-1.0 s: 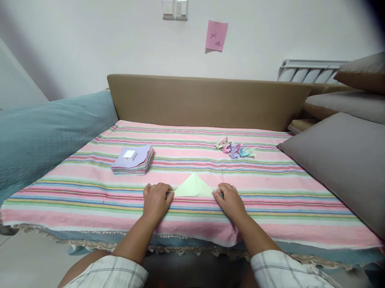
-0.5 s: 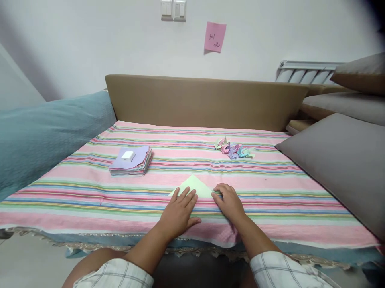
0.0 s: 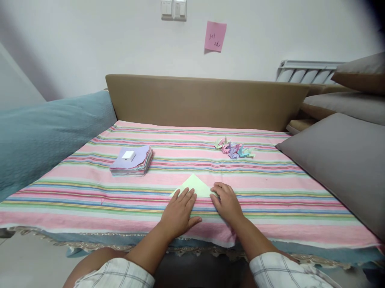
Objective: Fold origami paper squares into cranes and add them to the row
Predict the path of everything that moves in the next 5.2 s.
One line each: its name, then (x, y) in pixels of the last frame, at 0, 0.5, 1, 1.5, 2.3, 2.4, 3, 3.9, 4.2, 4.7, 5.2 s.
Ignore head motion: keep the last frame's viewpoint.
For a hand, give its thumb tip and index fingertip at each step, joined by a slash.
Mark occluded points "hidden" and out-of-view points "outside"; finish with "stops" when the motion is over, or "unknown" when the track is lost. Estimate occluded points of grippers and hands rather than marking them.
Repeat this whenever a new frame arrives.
right hand: (212, 195)/(210, 191) (203, 202)/(197, 193) (204, 204)/(197, 196) (218, 200)/(209, 198) (218, 202)/(208, 197) (214, 203)/(204, 197) (210, 203)/(200, 198) (210, 203)/(201, 199) (210, 203)/(201, 199) (210, 203)/(201, 199) (210, 201)/(204, 198)

